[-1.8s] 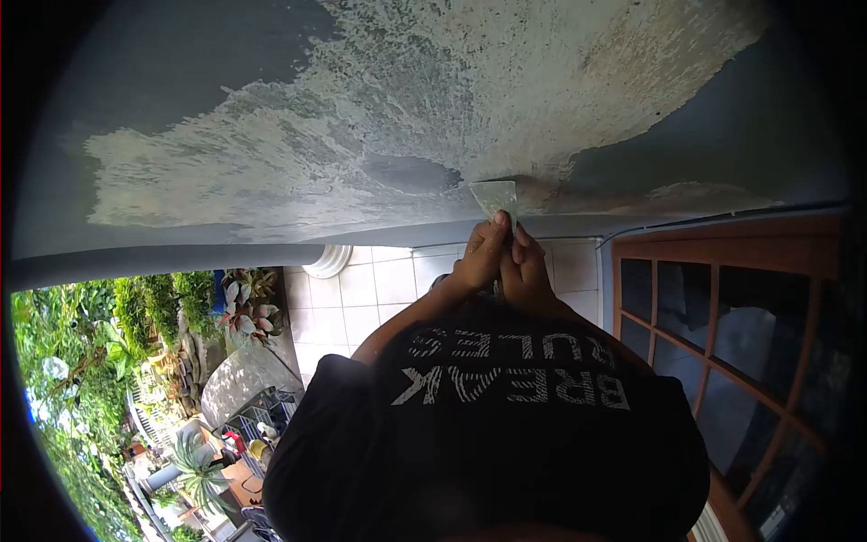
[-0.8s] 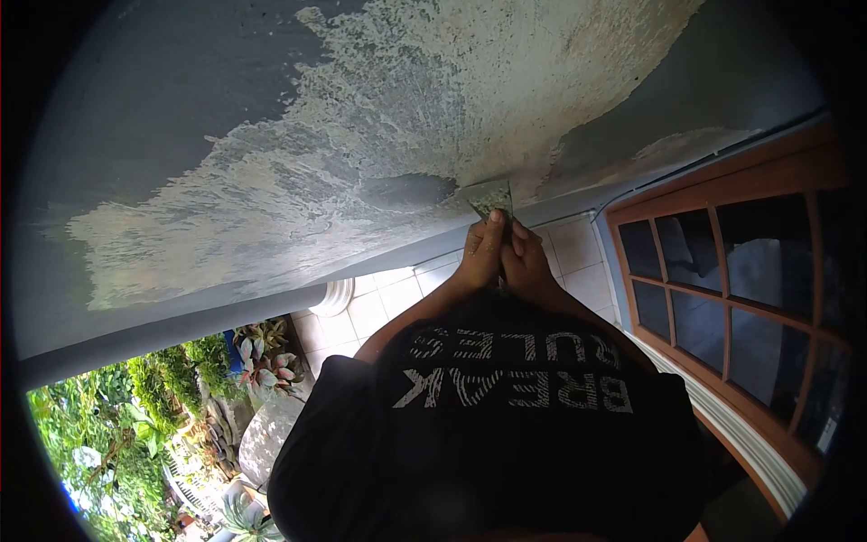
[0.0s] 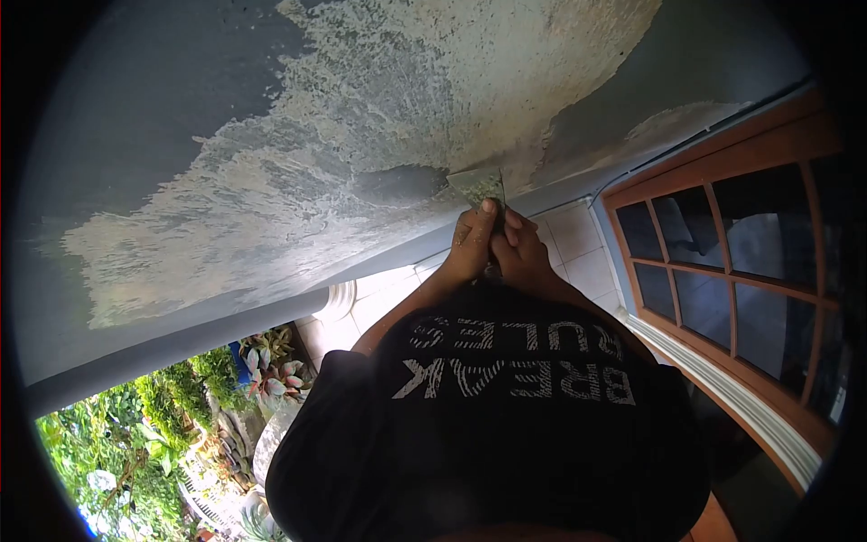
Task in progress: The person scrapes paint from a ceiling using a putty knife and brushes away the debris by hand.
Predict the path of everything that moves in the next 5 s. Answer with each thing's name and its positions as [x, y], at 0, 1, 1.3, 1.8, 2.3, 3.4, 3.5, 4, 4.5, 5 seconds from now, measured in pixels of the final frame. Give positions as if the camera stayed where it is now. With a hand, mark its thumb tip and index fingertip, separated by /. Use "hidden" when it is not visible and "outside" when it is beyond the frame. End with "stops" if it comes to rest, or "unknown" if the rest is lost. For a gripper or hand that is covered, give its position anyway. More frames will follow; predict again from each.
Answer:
left hand: [486, 201]/[517, 226] [507, 207]/[513, 217] [502, 205]/[512, 216] [503, 208]/[521, 219] [493, 202]/[518, 221] [492, 201]/[512, 221] [486, 202]/[509, 221] [495, 202]/[512, 222] [491, 200]/[513, 221] [503, 203]/[522, 226]
right hand: [494, 236]/[491, 225] [500, 219]/[490, 212] [496, 220]/[487, 212] [506, 222]/[499, 222] [502, 227]/[496, 220] [500, 223]/[497, 223] [493, 227]/[489, 225] [498, 221]/[496, 226] [493, 224]/[485, 220] [501, 227]/[497, 222]

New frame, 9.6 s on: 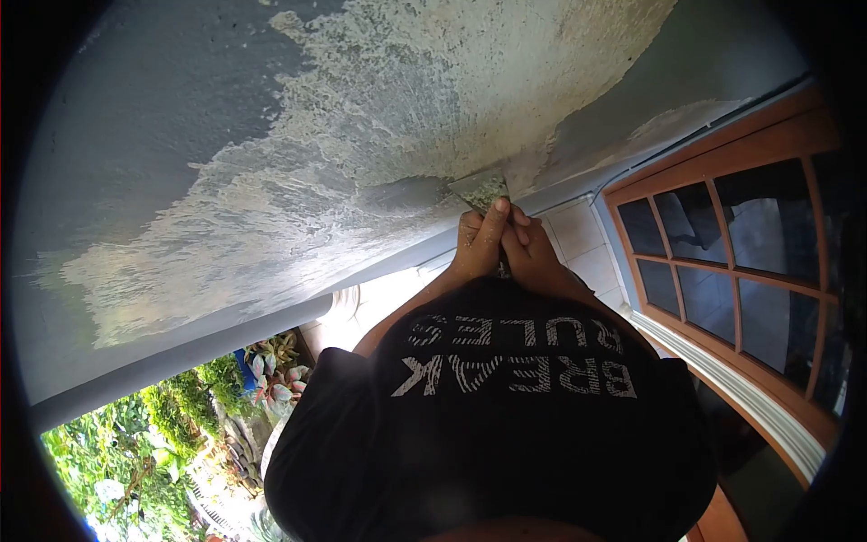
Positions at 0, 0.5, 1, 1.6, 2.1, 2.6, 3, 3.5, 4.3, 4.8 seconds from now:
left hand: [501, 199]/[523, 223] [507, 203]/[531, 232] [500, 200]/[529, 230] [499, 200]/[526, 228] [505, 199]/[532, 229] [494, 204]/[526, 225] [488, 202]/[524, 225] stops
right hand: [501, 227]/[498, 235] [508, 234]/[504, 223] [507, 236]/[506, 228] [505, 234]/[501, 218] [509, 235]/[516, 240] [500, 230]/[495, 230] [495, 228]/[493, 226] [514, 237]/[508, 230] [513, 237]/[506, 227] [521, 238]/[506, 210]

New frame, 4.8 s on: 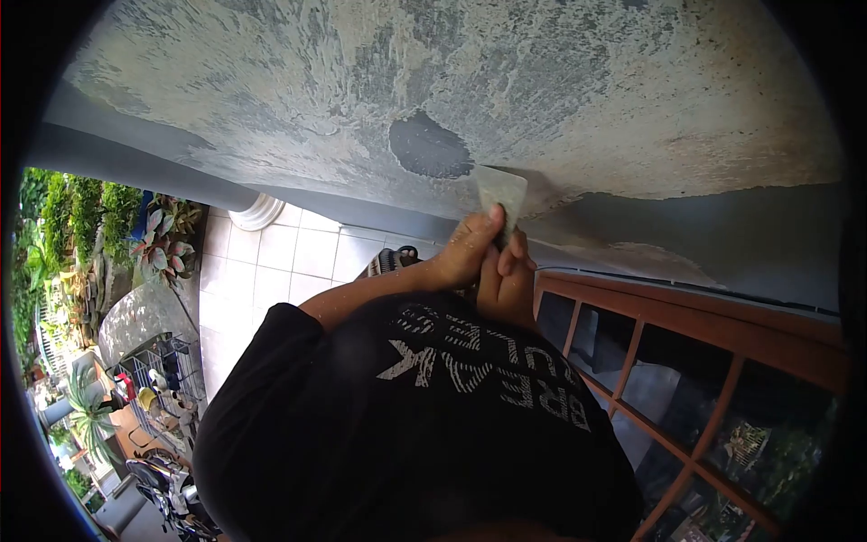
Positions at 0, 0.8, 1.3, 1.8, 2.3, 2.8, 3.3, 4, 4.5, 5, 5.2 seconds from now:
metal putty knife: [504, 199] [502, 202] [500, 199] [496, 193] [498, 194] [499, 194] [503, 198] [497, 201] [501, 200] [500, 201] [474, 180]
left hand: [488, 205]/[513, 251] [491, 202]/[515, 251] [484, 204]/[513, 249] [482, 196]/[514, 241] [488, 198]/[517, 244] [488, 198]/[516, 245] [490, 201]/[518, 241] [484, 202]/[510, 249] [486, 201]/[514, 244] [489, 201]/[518, 245] [463, 190]/[504, 225]
right hand: [488, 256]/[494, 226] [487, 249]/[489, 246] [487, 257]/[488, 231] [487, 250]/[488, 233] [492, 249]/[495, 242] [488, 252]/[495, 226] [497, 250]/[499, 236] [485, 246]/[486, 249] [489, 247]/[495, 245] [488, 252]/[491, 238] [480, 237]/[483, 221]

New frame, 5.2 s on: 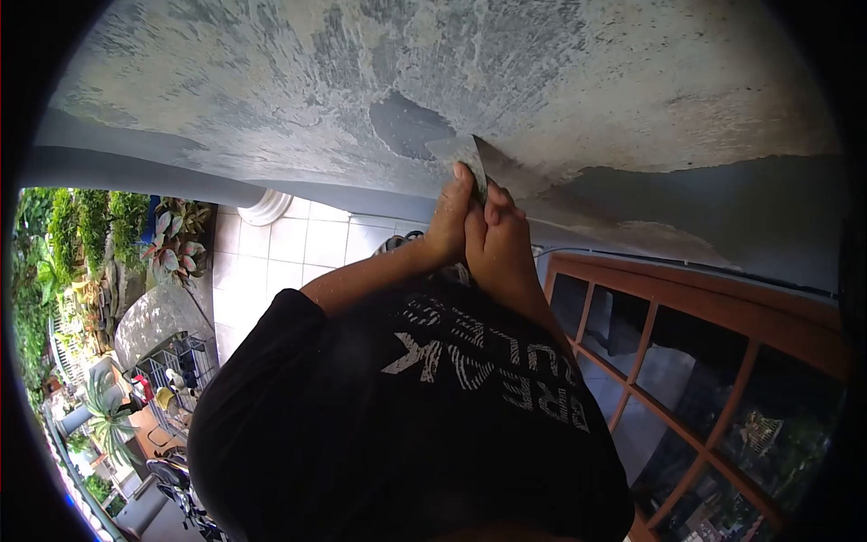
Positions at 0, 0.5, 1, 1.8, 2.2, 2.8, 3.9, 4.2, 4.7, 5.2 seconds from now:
metal putty knife: [466, 160] [478, 170] [494, 171] [499, 168] [495, 169] [494, 169] [494, 168] [510, 170] [498, 166] [488, 168]
left hand: [455, 171]/[500, 205] [467, 176]/[506, 219] [478, 175]/[517, 224] [485, 171]/[525, 218] [479, 176]/[516, 224] [473, 169]/[513, 214] [476, 172]/[516, 215] [493, 172]/[531, 223] [485, 167]/[521, 211] [474, 172]/[513, 215]
right hand: [476, 218]/[478, 202] [477, 230]/[482, 227] [489, 229]/[494, 228] [495, 221]/[498, 225] [486, 228]/[490, 225] [484, 223]/[489, 201] [488, 224]/[493, 210] [500, 229]/[506, 216] [488, 218]/[491, 208] [486, 227]/[491, 208]

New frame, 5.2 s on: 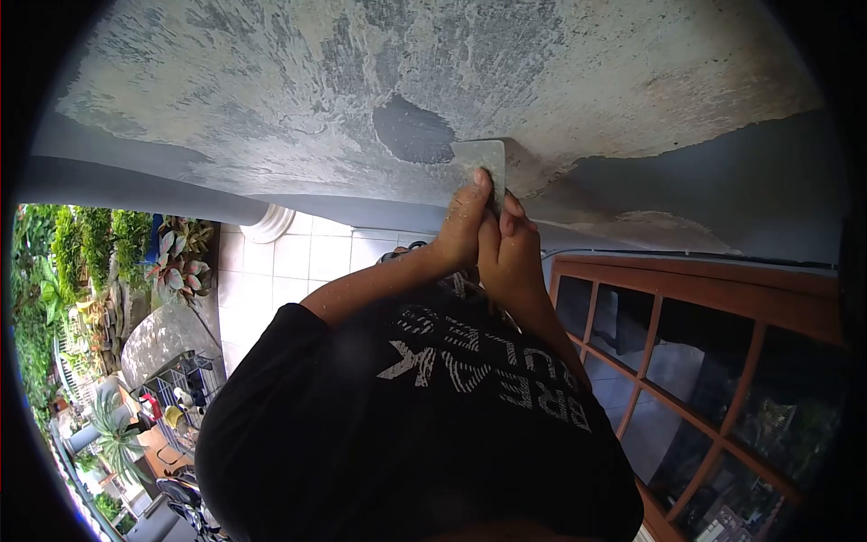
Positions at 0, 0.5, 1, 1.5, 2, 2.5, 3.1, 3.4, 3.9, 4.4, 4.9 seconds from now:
left hand: [474, 171]/[515, 210] [486, 167]/[524, 208] [477, 162]/[520, 193] [483, 170]/[520, 211] [476, 174]/[516, 217] [485, 171]/[518, 216] [486, 176]/[510, 216] [481, 178]/[508, 217] [481, 179]/[505, 220] [482, 177]/[506, 216] [489, 168]/[509, 209]
right hand: [489, 223]/[492, 205] [496, 210]/[494, 204] [496, 200]/[489, 187] [489, 219]/[491, 206] [483, 221]/[486, 215] [482, 218]/[488, 223] [473, 226]/[480, 209] [471, 223]/[471, 212] [472, 223]/[470, 217] [476, 215]/[471, 200] [483, 208]/[479, 202]

